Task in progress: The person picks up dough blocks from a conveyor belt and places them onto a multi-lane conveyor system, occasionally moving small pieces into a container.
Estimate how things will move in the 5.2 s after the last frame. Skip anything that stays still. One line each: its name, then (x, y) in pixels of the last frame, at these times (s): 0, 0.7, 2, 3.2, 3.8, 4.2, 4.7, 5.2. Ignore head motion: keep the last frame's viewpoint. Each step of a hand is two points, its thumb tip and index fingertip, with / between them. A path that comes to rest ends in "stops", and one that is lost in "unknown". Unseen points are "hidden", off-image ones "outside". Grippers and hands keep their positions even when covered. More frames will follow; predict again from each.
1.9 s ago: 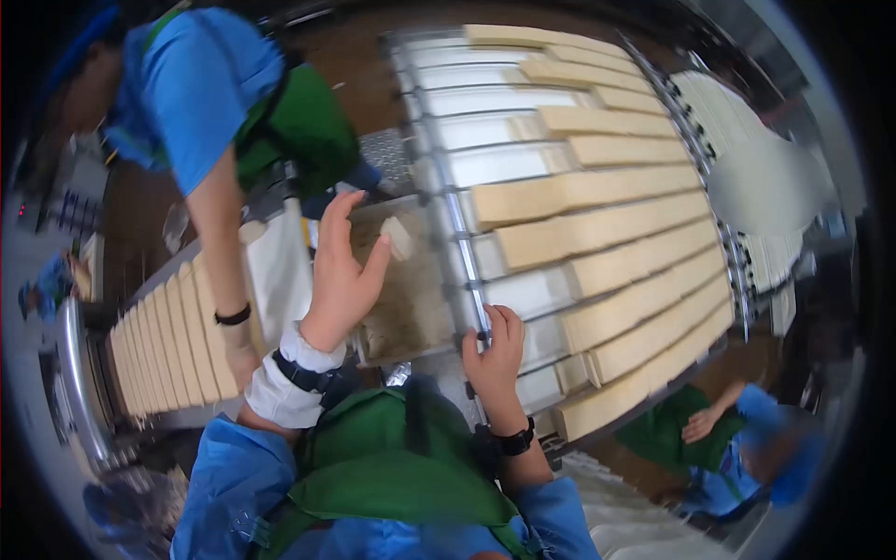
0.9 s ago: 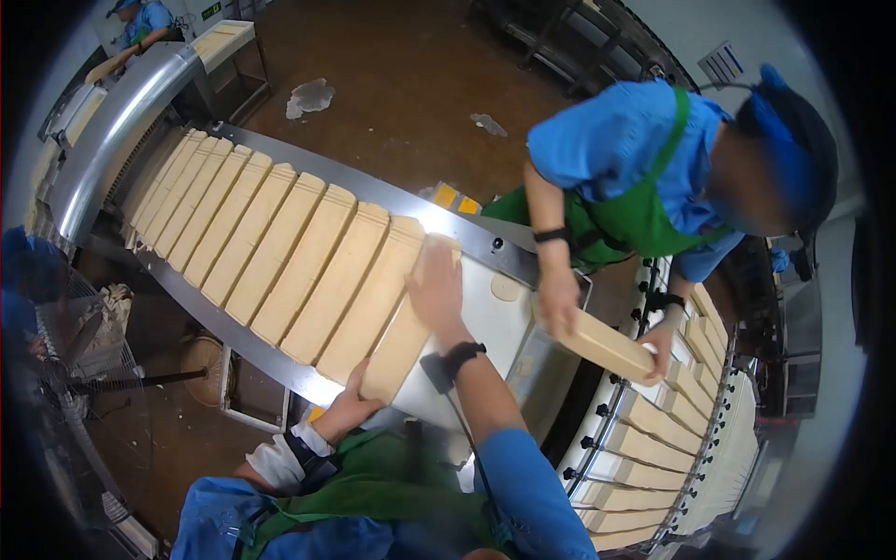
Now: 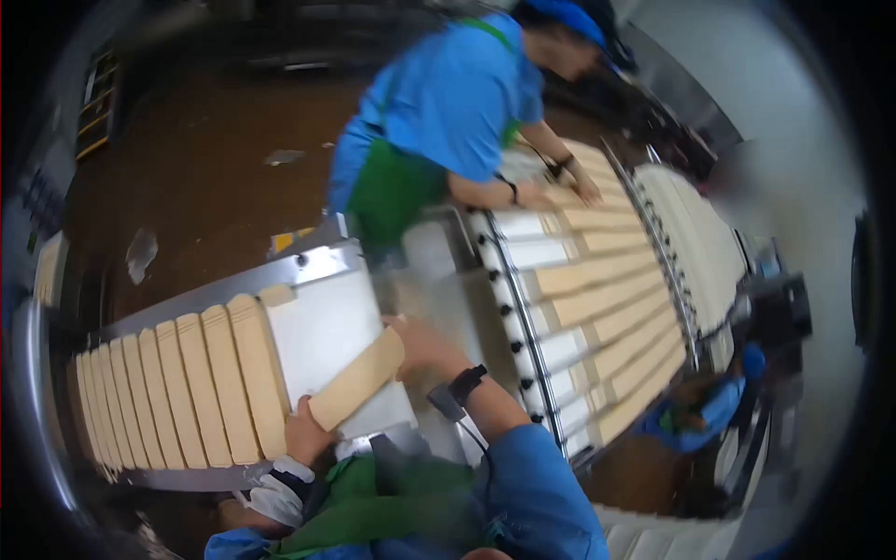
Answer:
long beige dough block: (357, 378) (559, 362) (582, 363) (603, 341) stops
long beige dough block: (231, 385) (231, 385) (231, 385) (231, 385) (231, 385) (231, 385) (305, 364) (317, 371)
small dough piece: hidden hidden (526, 377) hidden (560, 377) hidden hidden hidden
left hand: (336, 429)/(308, 398) (511, 397)/(505, 355) (524, 381)/(528, 358) (568, 379)/(565, 376) (555, 377)/(553, 371) (449, 373)/(433, 365) (343, 448)/(306, 434) (330, 447)/(301, 421)
right hand: (397, 371)/(387, 323) (569, 360)/(575, 332) (565, 376)/(576, 358) (585, 361)/(602, 360) (570, 380)/(604, 355) (574, 374)/(605, 346) (319, 354)/(308, 321) (280, 342)/(279, 309)

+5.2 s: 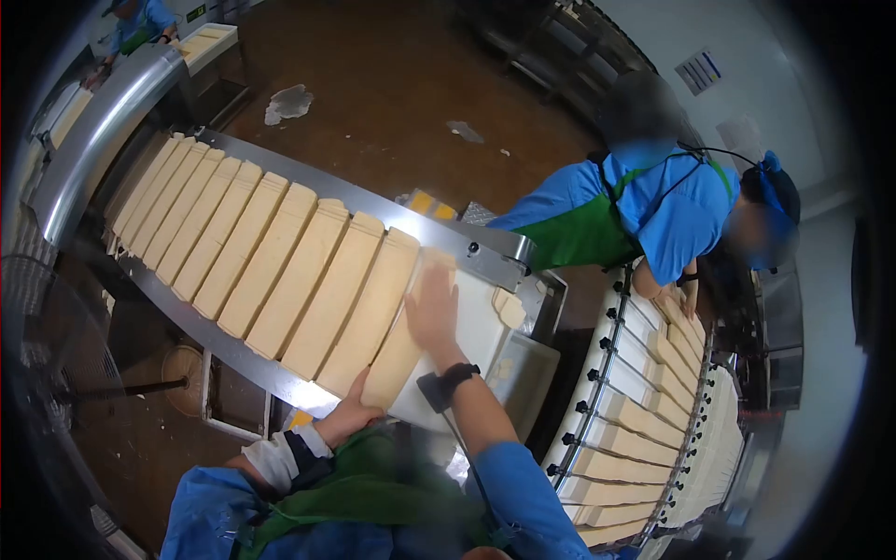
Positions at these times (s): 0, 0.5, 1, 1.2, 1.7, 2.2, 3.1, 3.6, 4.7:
long beige dough block: (405, 339) (447, 358) (496, 419) (564, 482) (576, 530) (579, 534) (585, 522) (594, 521) (599, 524)
left hand: (382, 416)/(366, 372) (406, 412)/(396, 374) (422, 416)/(423, 378) (484, 464)/(500, 431) (524, 540)/(531, 510) (542, 540)/(545, 517) (554, 529)/(559, 512) (546, 515)/(553, 494) (515, 441)/(520, 413)
right hand: (406, 296)/(429, 270) (456, 304)/(481, 291) (501, 428)/(523, 401) (548, 487)/(572, 469) (566, 524)/(577, 508) (587, 501)/(586, 513) (597, 505)/(606, 519) (555, 524)/(558, 526) (584, 504)/(596, 497)

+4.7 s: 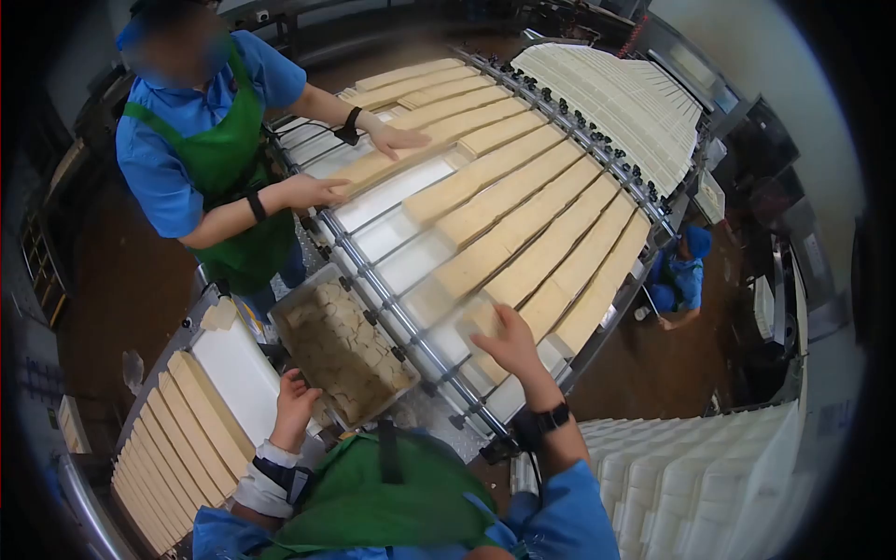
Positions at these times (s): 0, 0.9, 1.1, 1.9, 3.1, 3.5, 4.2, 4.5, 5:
long beige dough block: (518, 336) (531, 271) (529, 268) hidden hidden hidden hidden hidden hidden
long beige dough block: (192, 431) (192, 431) (192, 431) (190, 434) (241, 399) (307, 332) (373, 268) (365, 279) (386, 261)
left hand: (318, 391)/(299, 368) (301, 412)/(289, 399) (290, 424)/(285, 415) (249, 476)/(231, 471) (266, 456)/(232, 433) (287, 384)/(263, 353) (340, 302)/(312, 277) (331, 319)/(311, 294) (330, 326)/(317, 303)
right hand: (477, 338)/(489, 311) (468, 316)/(501, 264) (453, 280)/(472, 217) (202, 428)/(184, 403) (262, 368)/(252, 345) (364, 300)/(349, 271) (379, 291)/(392, 277) (364, 296)/(380, 269) (343, 313)/(369, 256)

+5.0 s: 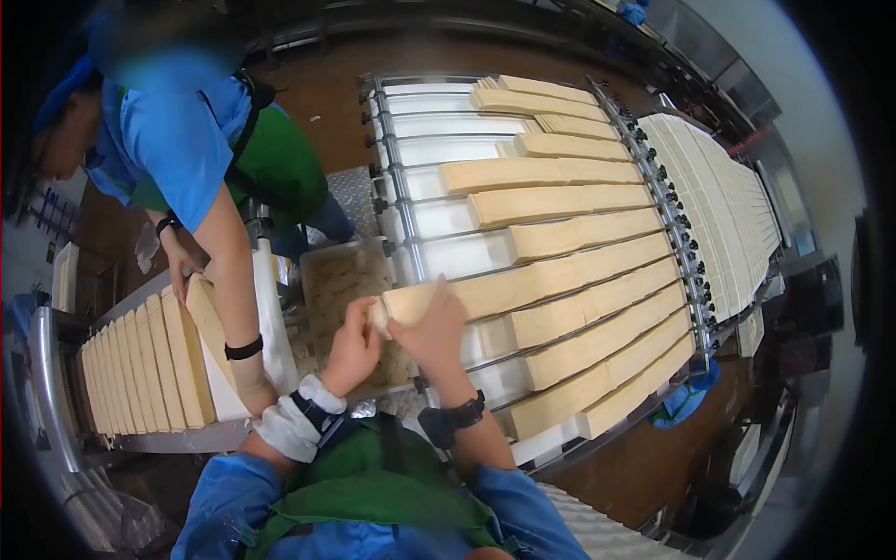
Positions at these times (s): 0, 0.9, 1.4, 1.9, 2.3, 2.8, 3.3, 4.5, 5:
long beige dough block: (462, 298) (500, 292) (500, 292) (500, 292) (500, 292) hidden hidden hidden hidden
long beige dough block: (189, 357) (189, 357) (189, 357) (225, 347) (224, 354) (240, 357) (348, 433) (599, 483) (562, 549)
small dough piece: hidden hidden hidden hidden hidden hidden hidden (478, 468) (393, 399)
left hand: (373, 331)/(370, 302) (317, 365)/(301, 336) (260, 398)/(236, 379) (229, 426)/(204, 406) (222, 428)/(216, 404) (231, 415)/(214, 380) (301, 435)/(297, 395) (480, 474)/(488, 446) (397, 408)/(389, 366)
right hand: (392, 323)/(443, 279) (471, 245)/(519, 221) (451, 300)/(479, 249) (184, 330)/(181, 300) (185, 314)/(181, 287) (251, 316)/(269, 284) (417, 431)/(428, 402) (493, 484)/(495, 471) (491, 479)/(494, 465)

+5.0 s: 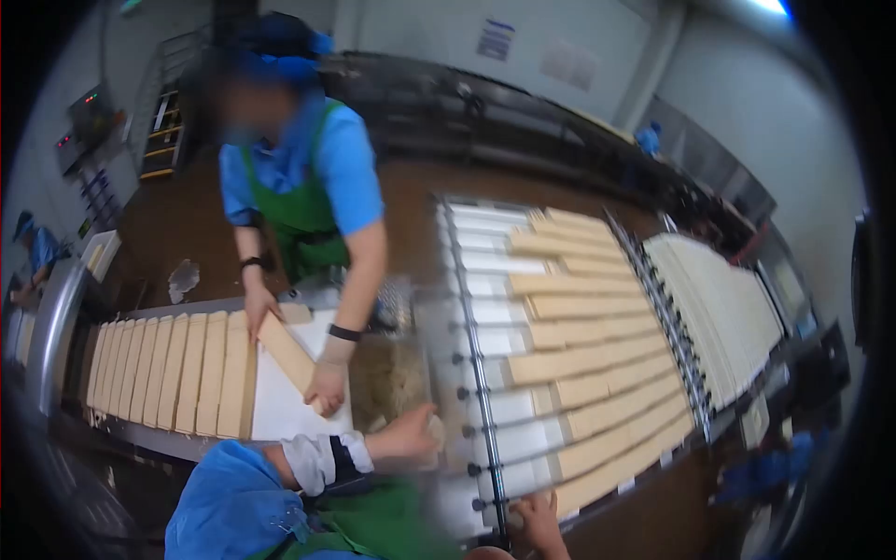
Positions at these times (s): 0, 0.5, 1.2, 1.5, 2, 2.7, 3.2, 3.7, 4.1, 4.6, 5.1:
long beige dough block: (235, 375) (235, 375) (236, 370) (223, 370) (221, 360) (287, 382) (446, 383) (490, 388) (499, 390) (514, 383) (500, 383)
left hand: (438, 443)/(434, 410) (420, 454)/(418, 433) (267, 446)/(243, 431) (246, 436)/(231, 418) (243, 434)/(240, 416) (278, 426)/(260, 401) (395, 416)/(395, 377) (433, 413)/(431, 367) (446, 417)/(446, 372) (461, 409)/(443, 379) (431, 419)/(438, 386)
right hand: (509, 526)/(514, 510) (527, 511)/(527, 500) (299, 393)/(294, 373) (232, 342)/(235, 317) (235, 334)/(246, 316) (335, 389)/(336, 361) (487, 420)/(505, 384) (519, 385)/(524, 389) (516, 386)/(542, 392) (489, 409)/(504, 406) (461, 410)/(502, 381)

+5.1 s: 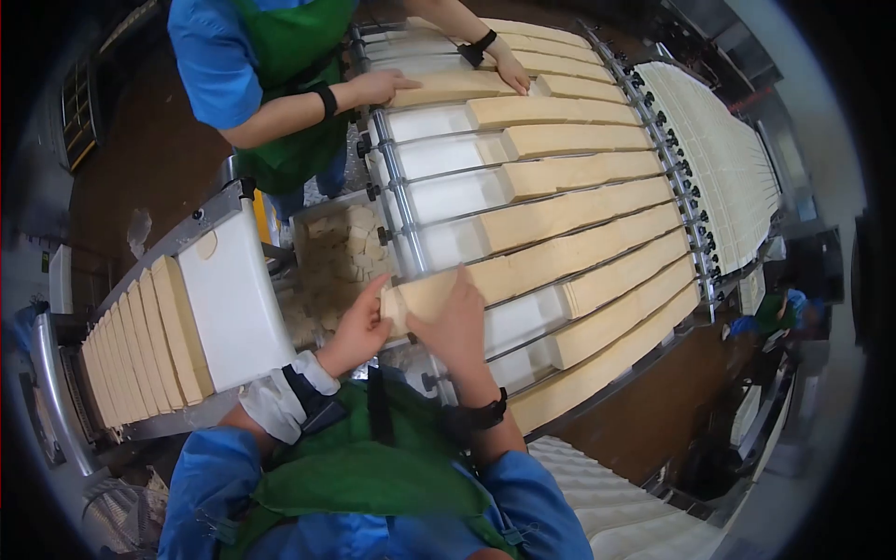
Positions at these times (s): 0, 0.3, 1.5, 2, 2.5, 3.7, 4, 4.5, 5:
long beige dough block: (455, 287) (490, 232) (394, 259) hidden hidden hidden hidden hidden hidden
long beige dough block: (182, 329) (182, 329) (215, 314) (222, 326) (251, 315) (507, 328) (484, 330) (523, 323) (531, 313)
small dough piece: (392, 309) (347, 284) hidden hidden hidden hidden hidden hidden hidden
small dough piece: hidden hidden hidden hidden hidden hidden (435, 343) (426, 346) (360, 304)
left hand: (384, 325)/(385, 279) (341, 307)/(323, 261) (230, 396)/(208, 383) (216, 392)/(213, 370) (232, 381)/(210, 351) (466, 354)/(456, 309) (439, 351)/(438, 310) (413, 352)/(421, 304) (349, 311)/(328, 271)
right hand: (416, 313)/(464, 265) (453, 262)/(493, 223) (175, 296)/(168, 266) (172, 282)/(170, 255) (230, 282)/(243, 235) (508, 344)/(522, 334) (474, 359)/(492, 351) (475, 363)/(508, 333) (544, 354)/(587, 320)

